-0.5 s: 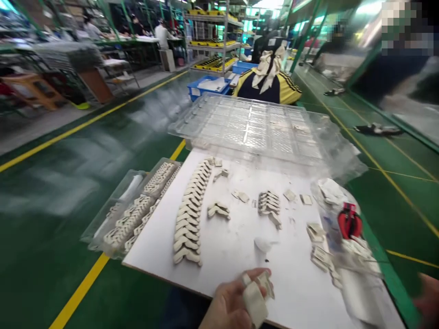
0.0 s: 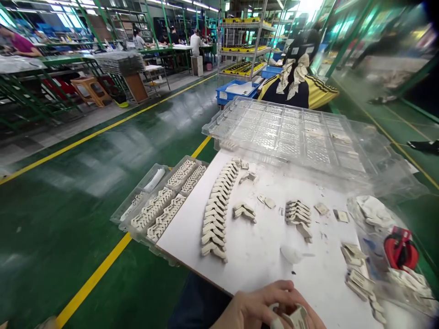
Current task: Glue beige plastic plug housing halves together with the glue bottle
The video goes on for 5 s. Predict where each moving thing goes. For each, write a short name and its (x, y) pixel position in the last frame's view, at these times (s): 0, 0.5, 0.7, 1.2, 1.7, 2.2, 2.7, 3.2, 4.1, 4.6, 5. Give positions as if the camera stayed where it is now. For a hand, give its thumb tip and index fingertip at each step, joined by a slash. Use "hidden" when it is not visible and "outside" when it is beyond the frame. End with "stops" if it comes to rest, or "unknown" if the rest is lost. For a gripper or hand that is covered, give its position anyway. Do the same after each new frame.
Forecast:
beige plug housing body: (276, 322) (259, 280) (259, 275) (263, 275) (274, 270) (279, 274) (281, 277) (282, 281) (290, 315) (251, 289) (218, 263)
small beige housing half: (299, 319) (307, 298) (295, 289) (279, 288) (281, 288) (277, 300) (278, 301) (279, 304) (269, 293) (237, 285) (206, 261)
left hand: outside (262, 291)/(264, 268) (262, 280)/(263, 264) (267, 280)/(266, 268) (278, 289)/(274, 269) (265, 285)/(279, 295) (270, 291)/(281, 297) (273, 296)/(287, 302) (270, 293)/(275, 287) (240, 292)/(236, 275) (208, 268)/(201, 252)

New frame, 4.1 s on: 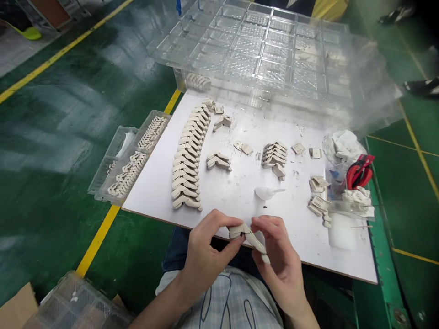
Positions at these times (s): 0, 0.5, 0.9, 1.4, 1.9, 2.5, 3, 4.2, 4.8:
beige plug housing body: (255, 243) (221, 230) (189, 214) (191, 212) stops
small beige housing half: (237, 231) (205, 231) (174, 215) (176, 211) (178, 208) stops
beige plug housing body: (279, 171) (279, 171) (279, 171) (279, 171) (279, 171) (282, 236) (245, 244) (244, 219) (248, 221)
translucent glue bottle: (264, 194) (264, 194) (264, 194) (264, 194) (264, 194) (264, 194) (264, 194) (313, 215) (306, 215)
left hand: (239, 230)/(243, 225) (209, 235)/(203, 222) (180, 220)/(168, 208) (180, 211)/(171, 202) (181, 231)/(173, 221) (235, 229)/(250, 232) (239, 226)/(251, 232) (239, 213)/(242, 211) (242, 218)/(244, 216)
right hand: (256, 247)/(252, 222) (227, 235)/(224, 230) (197, 217)/(193, 218) (196, 219)/(199, 220) (305, 181)/(308, 182) (299, 229)/(297, 224) (264, 242)/(249, 232) (304, 198)/(305, 221) (294, 194)/(293, 221)

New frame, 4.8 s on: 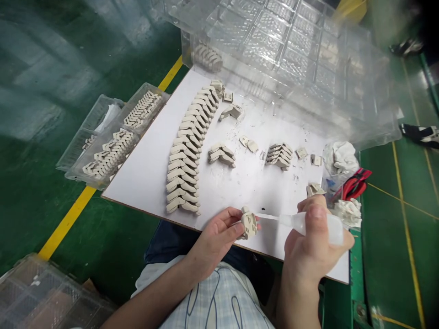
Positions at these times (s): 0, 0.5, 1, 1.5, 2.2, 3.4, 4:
beige plug housing body: (249, 224) (249, 225) (249, 225) (248, 224) (248, 222) (246, 224) (233, 235)
translucent glue bottle: (314, 226) (310, 225) (308, 225) (309, 229) (308, 237) (297, 189) hidden
left hand: (247, 223)/(246, 219) (248, 223)/(247, 220) (248, 223)/(247, 219) (247, 221)/(247, 218) (247, 221)/(247, 218) (245, 222)/(244, 214) (227, 243)/(240, 222)
right hand: (311, 205)/(302, 231) (305, 204)/(299, 234) (302, 204)/(299, 236) (302, 207)/(301, 240) (299, 214)/(300, 247) (298, 189)/(288, 194) (252, 156)/(251, 149)

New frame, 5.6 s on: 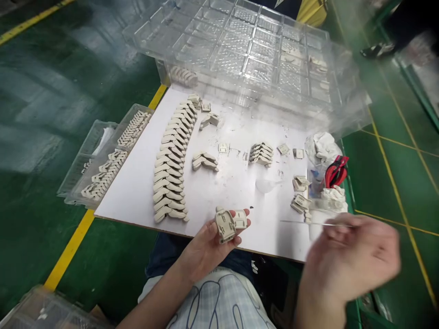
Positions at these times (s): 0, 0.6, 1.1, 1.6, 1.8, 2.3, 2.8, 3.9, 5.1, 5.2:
beige plug housing body: (225, 225) (224, 225) (226, 226) (232, 235) (238, 248) (234, 256) (232, 224) (240, 233) stops
flat beige housing cover: (240, 219) (239, 220) (241, 220) (247, 223) (255, 232) (253, 241) (239, 225) (240, 229) stops
thin metal rod: hidden (287, 216) (322, 221) (326, 214) stops
left hand: (217, 220)/(233, 214) (218, 220)/(233, 215) (216, 221)/(231, 215) (225, 233)/(240, 224) (228, 250)/(248, 239) (225, 259)/(246, 254) (237, 231)/(233, 218) (237, 232)/(241, 238) (239, 231)/(236, 241) (237, 228)/(237, 242)

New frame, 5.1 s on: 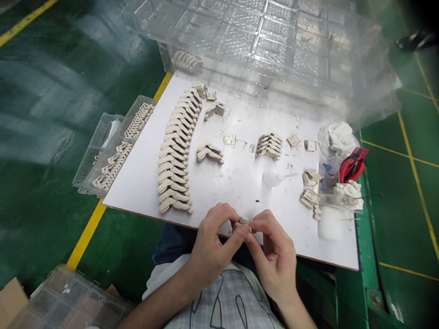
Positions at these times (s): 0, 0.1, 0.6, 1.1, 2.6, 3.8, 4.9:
beige plug housing body: (244, 226) (245, 226) (245, 226) (243, 229) (235, 207) (225, 226) (224, 217)
flat beige housing cover: (244, 224) (245, 224) (245, 225) (245, 224) (235, 205) (225, 223) (224, 214)
small beige housing half: (294, 141) (294, 141) (294, 141) (294, 141) (294, 141) (244, 212) (254, 210)
translucent glue bottle: (272, 179) (272, 179) (272, 179) (272, 179) (272, 179) (272, 179) (299, 200)
left hand: (244, 224)/(241, 234) (242, 221)/(241, 236) (243, 220)/(242, 234) (237, 218)/(243, 233) (232, 202)/(240, 195) (213, 219)/(239, 221) (215, 207)/(232, 216)
right hand: (246, 234)/(245, 234) (246, 233)/(246, 233) (245, 231)/(246, 235) (247, 229)/(248, 236) (338, 150)/(312, 166) (274, 183)/(281, 184) (296, 178)/(294, 210)

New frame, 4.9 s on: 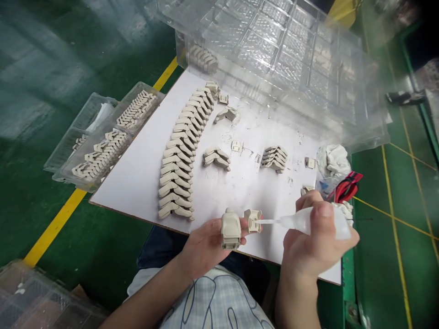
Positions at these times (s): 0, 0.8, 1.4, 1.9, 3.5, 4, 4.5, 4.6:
beige plug housing body: (231, 229) (230, 228) (229, 227) (228, 227) (246, 224) stops
flat beige housing cover: (231, 226) (230, 224) (229, 222) (228, 222) (247, 217) stops
translucent glue bottle: (316, 222) (310, 221) (320, 222) (324, 221) (275, 193) stops
thin metal rod: hidden hidden hidden hidden hidden (290, 231) (310, 234) (347, 243)
left hand: (223, 217)/(239, 228) (223, 217)/(240, 222) (223, 214)/(242, 222) (221, 214)/(240, 221) (238, 211)/(256, 213) stops
right hand: (319, 202)/(310, 232) (309, 200)/(301, 230) (315, 202)/(309, 231) (331, 201)/(318, 227) unknown

